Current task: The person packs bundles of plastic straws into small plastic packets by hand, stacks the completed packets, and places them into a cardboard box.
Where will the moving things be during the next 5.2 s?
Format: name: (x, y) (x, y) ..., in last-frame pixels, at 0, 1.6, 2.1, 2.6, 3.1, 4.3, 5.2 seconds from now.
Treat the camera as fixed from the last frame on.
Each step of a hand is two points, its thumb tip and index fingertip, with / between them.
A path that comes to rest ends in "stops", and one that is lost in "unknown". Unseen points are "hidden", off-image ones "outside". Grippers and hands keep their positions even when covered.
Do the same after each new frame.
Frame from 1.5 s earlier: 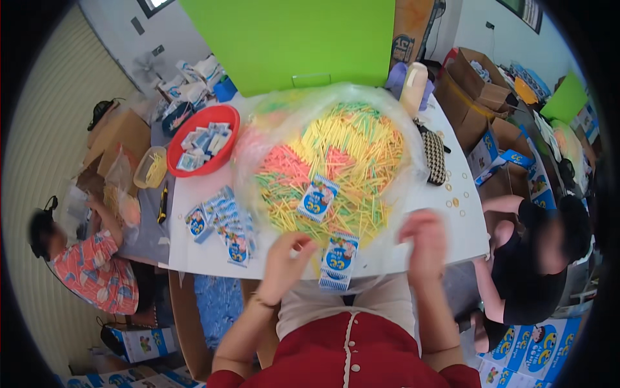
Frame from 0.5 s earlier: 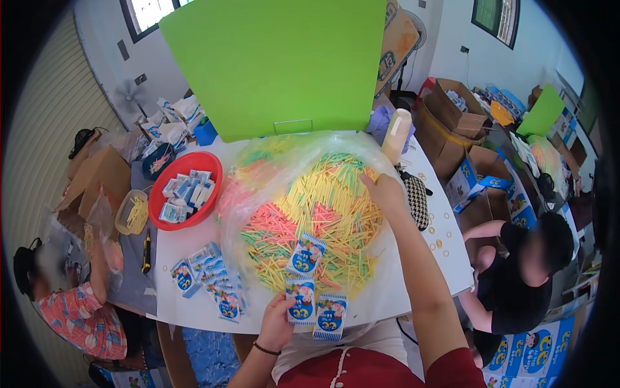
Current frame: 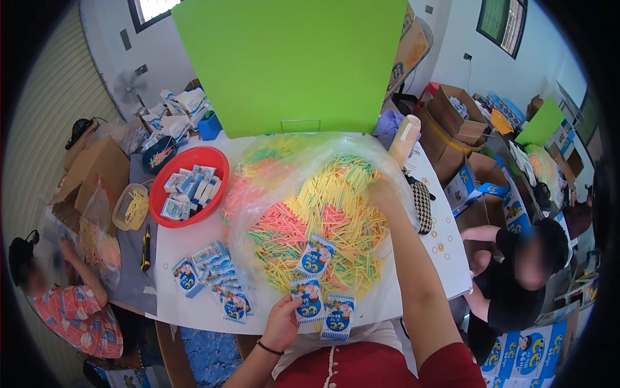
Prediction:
blue and white plastic packet: (308, 300) (363, 264) (372, 273) (363, 276) (361, 280) (372, 286) (371, 285)
bundle of plastic straws: (376, 181) (398, 233) (392, 242) (401, 242) (399, 260) (405, 260) (393, 265)
left hand: (300, 299)/(305, 290) (362, 266)/(362, 255) (369, 268)/(369, 259) (363, 277)/(366, 268) (366, 280)/(368, 271) (374, 289)/(373, 283) (371, 294)/(370, 287)
right hand: (362, 193)/(373, 191) (394, 234)/(390, 230) (391, 241)/(387, 236) (403, 235)/(398, 233) (402, 253)/(396, 252) (402, 261)/(395, 268) (390, 269)/(378, 272)

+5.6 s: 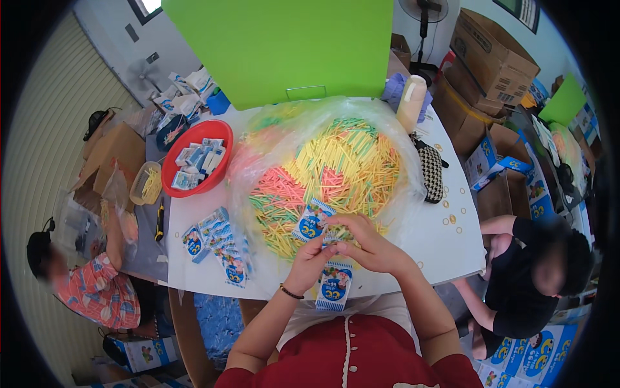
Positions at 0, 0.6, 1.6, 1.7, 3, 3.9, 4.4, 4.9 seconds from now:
blue and white plastic packet: (332, 240) (301, 264) (236, 266) stops
blue and white plastic packet: (312, 220) (312, 220) (312, 220) (312, 220) (297, 229) (304, 243) (326, 223) (321, 225)
bundle of plastic straws: hidden hidden hidden hidden hidden (356, 192) (346, 200) (348, 204)
left hand: (334, 249)/(338, 235) (282, 290)/(271, 263) (232, 270)/(214, 264) (231, 269)/(213, 264) (286, 237)/(295, 228) (294, 247)/(303, 239) (313, 224)/(321, 217) (312, 225)/(320, 217)
right hand: (341, 245)/(336, 229) (291, 277)/(290, 272) (388, 233)/(386, 223) (390, 234)/(388, 224) (365, 193)/(362, 199) (351, 197)/(356, 193) (336, 199)/(332, 189) (341, 201)/(337, 196)

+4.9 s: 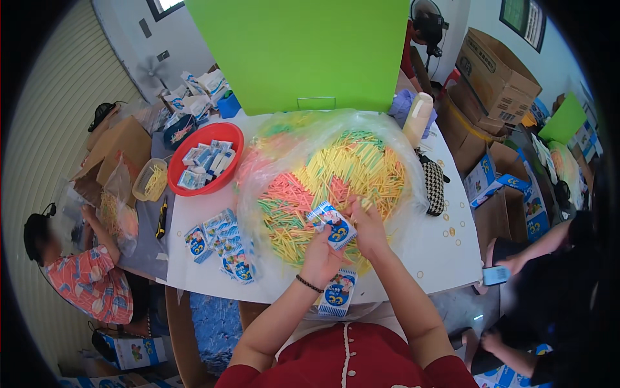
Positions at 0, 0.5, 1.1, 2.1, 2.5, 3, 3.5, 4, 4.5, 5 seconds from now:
blue and white plastic packet: (331, 226) (332, 232) (326, 258) (328, 232) (306, 251) (240, 266) (251, 274) stops
blue and white plastic packet: (337, 293) (337, 293) (337, 293) (337, 293) (337, 293) (337, 293) (338, 283) (298, 260) (307, 251) (348, 227)
bundle of plastic straws: (362, 205) (366, 213) (349, 235) (332, 224) hidden hidden hidden hidden hidden hidden
left hand: (327, 223)/(336, 216) (331, 233)/(337, 226) (326, 259)/(329, 252) (323, 236)/(328, 223) (291, 266)/(286, 245) (242, 270)/(225, 263) (325, 282)/(318, 279) (294, 255)/(296, 252) (297, 251)/(303, 241) (336, 226)/(343, 217)
right hand: (356, 201)/(351, 197) (361, 211)/(355, 212) (346, 234)/(336, 239) (336, 236)/(330, 215) (302, 260)/(295, 247) (333, 264)/(329, 248) (341, 289)/(340, 287) (358, 250)/(364, 236) (361, 226)/(363, 219) (362, 205)/(361, 198)

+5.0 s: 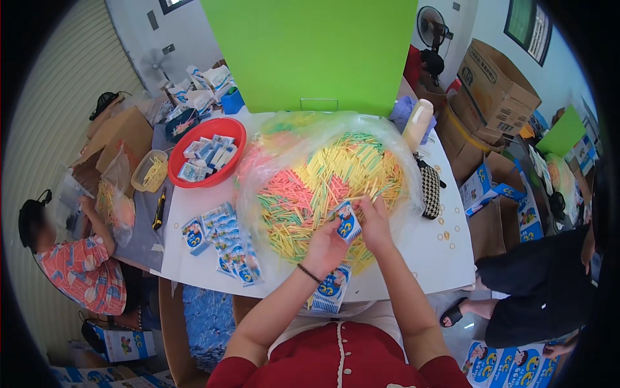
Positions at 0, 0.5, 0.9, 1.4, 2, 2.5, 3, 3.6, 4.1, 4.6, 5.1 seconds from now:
blue and white plastic packet: (346, 222) (330, 223) (325, 229) (334, 234) (330, 248) (322, 251) (320, 259) (321, 235) (320, 236) (313, 242) (257, 282)
bundle of plastic straws: (369, 199) (362, 213) (377, 202) (359, 215) (368, 222) (359, 227) (341, 236) (328, 226) hidden hidden hidden
left hand: (337, 217)/(344, 209) (333, 220)/(334, 210) (326, 227)/(332, 218) (331, 227)/(341, 221) (330, 250)/(335, 244) (322, 252)/(326, 244) (322, 258)/(327, 248) (318, 238)/(323, 225) (320, 240)/(325, 225) (318, 249)/(318, 228) (258, 287)/(249, 273)
right hand: (363, 198)/(362, 191) (363, 201)/(357, 201) (368, 202)/(363, 201) (353, 216)/(349, 213) (362, 222)/(350, 222) (355, 229)/(342, 232) (329, 247)/(319, 239) (336, 234)/(333, 220) (330, 228)/(327, 214) (330, 242)/(317, 230) (282, 283)/(273, 275)

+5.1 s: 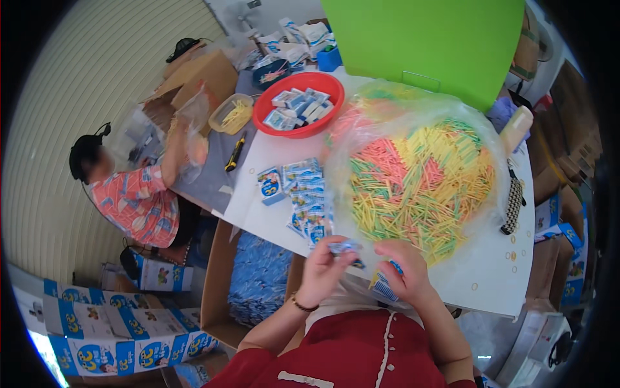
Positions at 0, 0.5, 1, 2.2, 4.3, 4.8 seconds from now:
blue and white plastic packet: (346, 251) (320, 235) hidden (314, 241) stops
left hand: (352, 257)/(347, 240) (315, 230)/(296, 209) (279, 281)/(147, 125) unknown
right hand: (384, 259)/(381, 248) (325, 278)/(319, 269) (419, 371)/(421, 282) unknown

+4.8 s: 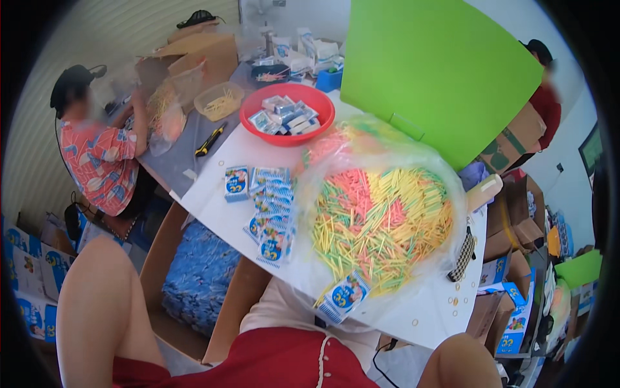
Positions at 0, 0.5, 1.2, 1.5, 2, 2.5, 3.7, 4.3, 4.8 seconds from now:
stack of filled blue packets: (273, 216) (273, 216) (272, 200) (270, 207) (261, 218) (268, 210) (282, 212) (257, 226) (187, 226)

